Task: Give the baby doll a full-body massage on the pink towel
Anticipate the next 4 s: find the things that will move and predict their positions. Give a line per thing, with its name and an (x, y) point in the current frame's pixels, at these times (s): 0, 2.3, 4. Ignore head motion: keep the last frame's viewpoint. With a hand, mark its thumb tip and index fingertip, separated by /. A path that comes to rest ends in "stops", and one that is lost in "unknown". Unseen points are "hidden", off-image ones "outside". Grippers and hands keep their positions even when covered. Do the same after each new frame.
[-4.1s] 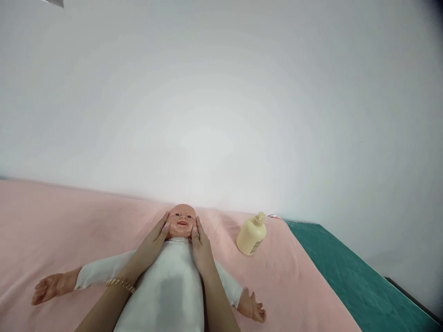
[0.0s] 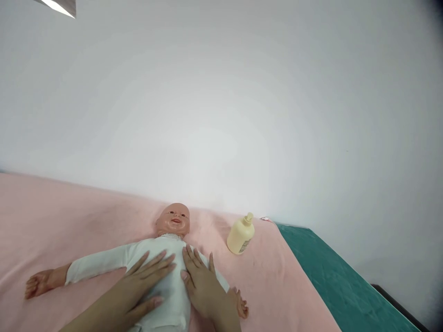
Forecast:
left hand: (160, 298)/(176, 265) outside/(184, 316) (140, 256)/(152, 238)
right hand: (181, 271)/(181, 249) (172, 327)/(185, 255) (166, 273)/(178, 245)

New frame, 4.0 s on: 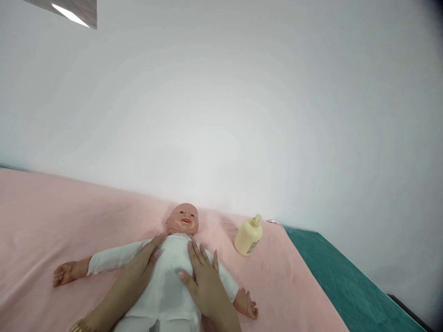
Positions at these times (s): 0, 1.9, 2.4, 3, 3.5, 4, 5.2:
right hand: (178, 270)/(188, 244) (147, 323)/(141, 285) (172, 274)/(175, 247) (186, 265)/(191, 245) (190, 263)/(193, 245) unknown

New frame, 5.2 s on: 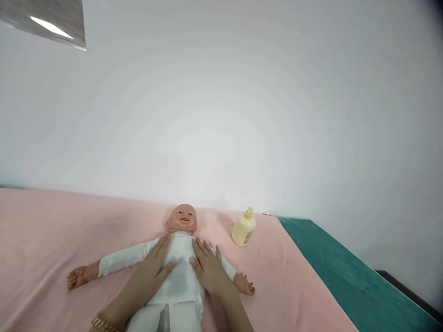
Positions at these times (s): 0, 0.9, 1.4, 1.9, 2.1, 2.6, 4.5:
right hand: (191, 258)/(191, 239) (229, 305)/(219, 295) unknown

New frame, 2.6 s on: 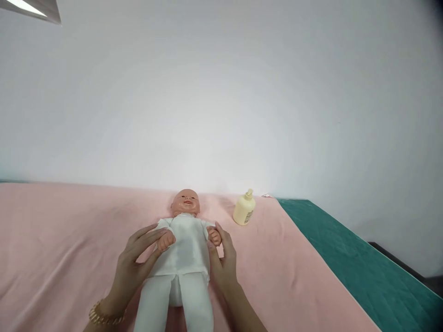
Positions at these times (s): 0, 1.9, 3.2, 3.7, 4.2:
left hand: (162, 244)/(164, 233) (111, 232)/(106, 232) (156, 239)/(153, 228) unknown
right hand: (213, 241)/(216, 224) (245, 225)/(245, 223) (217, 237)/(218, 227) (245, 229)/(244, 229) (241, 226)/(243, 221)

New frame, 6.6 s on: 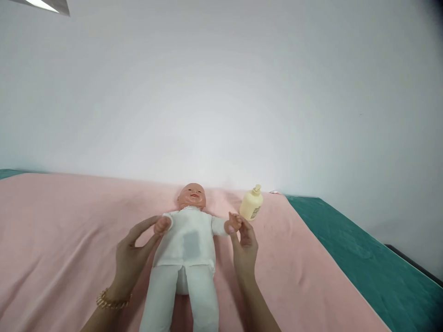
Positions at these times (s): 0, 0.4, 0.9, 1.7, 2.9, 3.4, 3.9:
left hand: (161, 230)/(158, 220) (177, 246)/(187, 241) (174, 240)/(177, 233) (123, 221)/(123, 216) (177, 244)/(188, 240) (132, 219)/(129, 215) unknown
right hand: (232, 227)/(237, 217) (204, 250)/(195, 241) (211, 242)/(210, 229) (252, 224)/(250, 223) (202, 252)/(192, 245) (249, 223)/(251, 219) (251, 225)/(250, 226)

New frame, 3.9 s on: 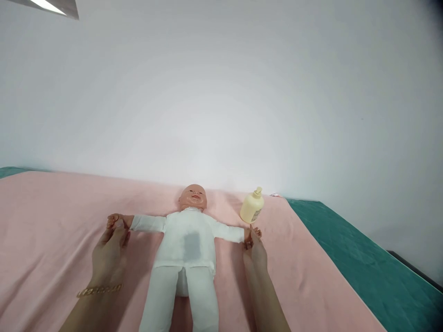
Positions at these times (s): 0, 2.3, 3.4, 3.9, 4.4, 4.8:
right hand: (252, 228)/(251, 228) (249, 224)/(251, 221) (212, 243)/(211, 230) (251, 225)/(250, 226) (243, 223)/(244, 217) (238, 208)/(234, 201)

